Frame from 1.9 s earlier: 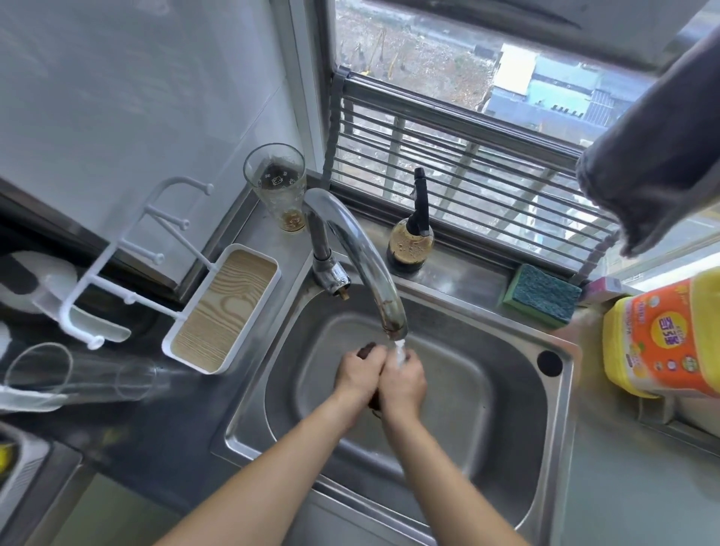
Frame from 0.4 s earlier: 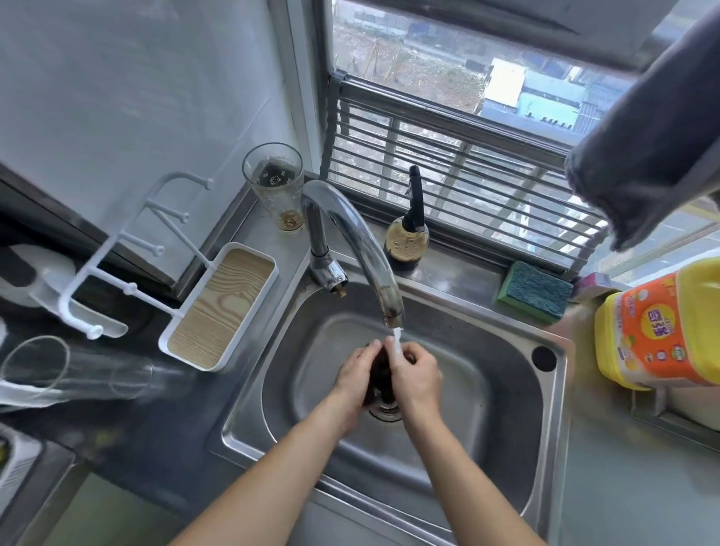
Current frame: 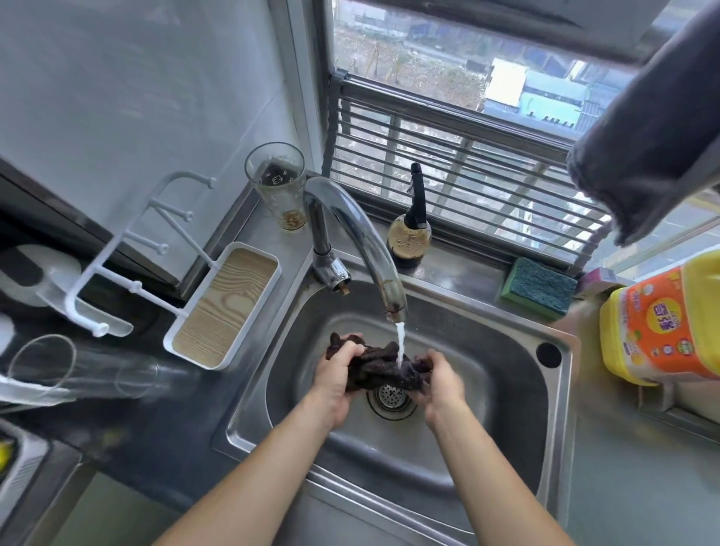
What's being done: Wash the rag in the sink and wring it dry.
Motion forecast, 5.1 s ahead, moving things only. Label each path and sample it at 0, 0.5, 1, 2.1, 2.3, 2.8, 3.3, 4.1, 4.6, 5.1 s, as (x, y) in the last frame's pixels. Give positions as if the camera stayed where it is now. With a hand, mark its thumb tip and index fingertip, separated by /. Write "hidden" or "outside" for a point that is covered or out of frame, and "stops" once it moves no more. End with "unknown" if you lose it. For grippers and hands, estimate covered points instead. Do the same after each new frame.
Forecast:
dark brown rag: (380, 367) (381, 373) (384, 371) (384, 375) (387, 370) (382, 389) (385, 364) (370, 383) (385, 368) (367, 375)
left hand: (363, 350)/(362, 339) (375, 342)/(394, 353) (377, 339)/(389, 362) (369, 350)/(374, 359) (371, 344)/(388, 366) (390, 352)/(398, 365) (377, 370)/(372, 364) (385, 344)/(389, 361) (373, 351)/(372, 352) (367, 324)/(367, 350)
right hand: (423, 352)/(415, 358) (385, 345)/(388, 349) (382, 360)/(385, 374) (416, 342)/(419, 356) (378, 356)/(380, 373) (403, 338)/(394, 352) (399, 354)/(410, 354) (385, 340)/(381, 365) (401, 362)/(404, 365) (377, 374)/(376, 397)

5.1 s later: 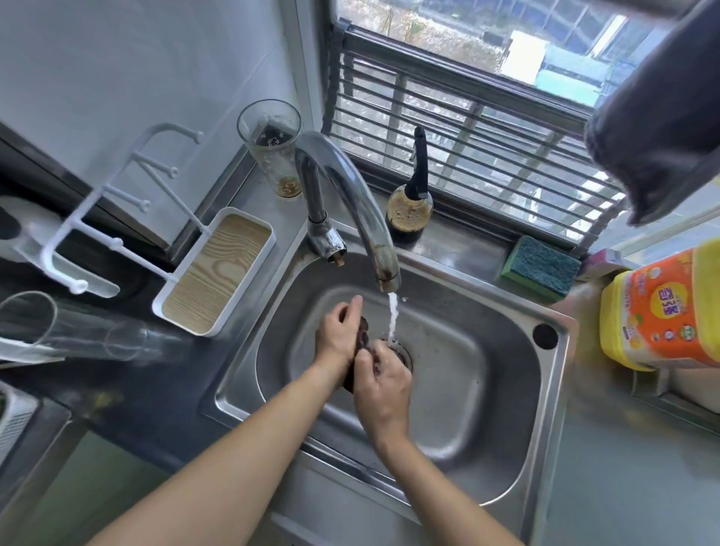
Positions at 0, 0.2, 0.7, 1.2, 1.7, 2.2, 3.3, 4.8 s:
dark brown rag: (359, 348) (384, 372) (384, 348) (380, 328) (382, 338) (379, 336) (376, 318) (380, 364)
left hand: (361, 298)/(361, 324) (390, 323)/(394, 347) (373, 311)/(398, 325) (336, 251)/(360, 281) (332, 242)/(352, 267) (331, 240)/(354, 266) (368, 324)/(374, 318) (378, 398)/(389, 314)
right hand: (368, 348)/(367, 370) (419, 316)/(403, 327) (402, 314)/(389, 320) (396, 310)/(370, 307) (376, 334)/(391, 310) (374, 337)/(384, 306) (416, 332)/(414, 314) (369, 374)/(370, 359)

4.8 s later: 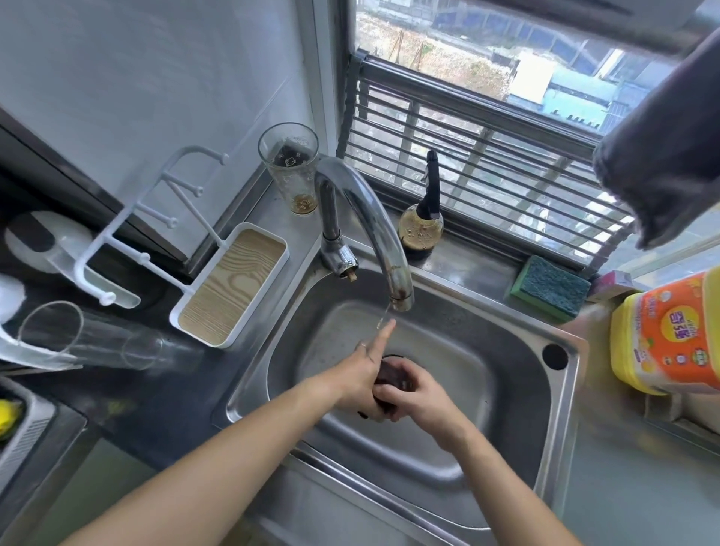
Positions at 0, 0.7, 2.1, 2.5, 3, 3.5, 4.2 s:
dark brown rag: (389, 381) (388, 392) (379, 370) (384, 397) (374, 379) (379, 386) (376, 393)
left hand: (387, 415)/(398, 330) (397, 359)/(400, 361) (376, 375)/(369, 364) (386, 360)/(387, 361) (355, 368)/(358, 366) (364, 387)/(360, 390) (365, 411)/(362, 409)
right hand: (378, 390)/(379, 375) (378, 369)/(345, 383) (373, 388)/(386, 361) (366, 408)/(350, 405) (372, 397)/(379, 379) (378, 397)/(384, 369) (382, 413)/(388, 382)

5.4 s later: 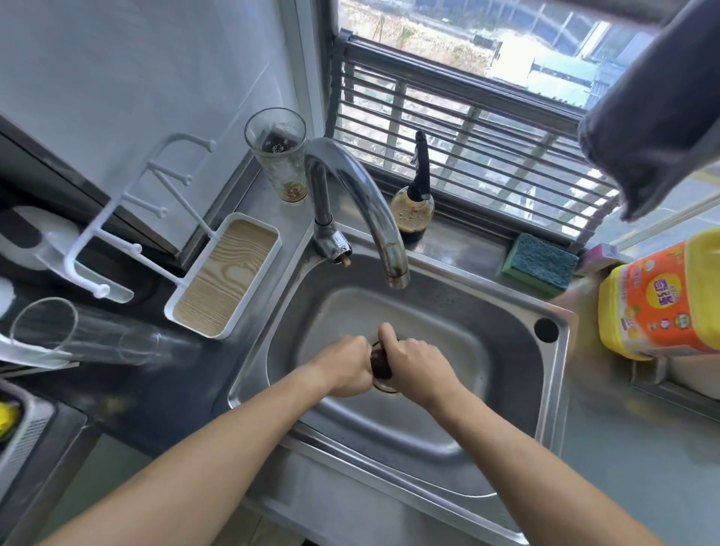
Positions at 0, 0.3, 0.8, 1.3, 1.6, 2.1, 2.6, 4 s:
dark brown rag: (380, 362) (384, 344) (390, 347) (384, 327) (391, 330) (391, 346) (395, 341) (392, 330)
left hand: (363, 372)/(358, 376) (370, 343)/(374, 326) (374, 339)/(379, 339) (390, 349)/(397, 331) (372, 303)/(389, 323) (391, 318)/(405, 334) (368, 296)/(388, 323) (329, 292)/(321, 282)
right hand: (381, 366)/(387, 341) (388, 363)/(401, 340) (370, 359)/(385, 350) (379, 315)/(392, 318) (383, 317)/(408, 320) (414, 338)/(406, 332) (439, 322)/(432, 326) (483, 343)/(466, 321)

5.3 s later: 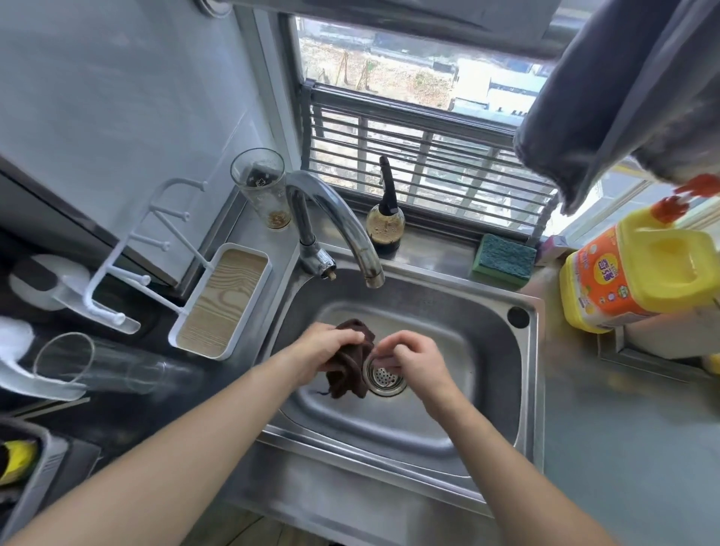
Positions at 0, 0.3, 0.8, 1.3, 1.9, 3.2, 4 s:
dark brown rag: (349, 360) (384, 345) (415, 362) (493, 372) (473, 326) (615, 390) (595, 369)
left hand: (364, 338)/(360, 341) (363, 316)/(375, 322) (389, 327)/(393, 335) (472, 322)/(474, 351) (446, 295)/(419, 288) (604, 350)/(583, 353) (555, 389)/(574, 370)
right hand: (396, 355)/(376, 351) (420, 326)/(391, 336) (434, 337)/(422, 342) (515, 345)/(499, 342) (511, 328)/(498, 326) (675, 398)/(669, 406) (618, 403)/(618, 376)

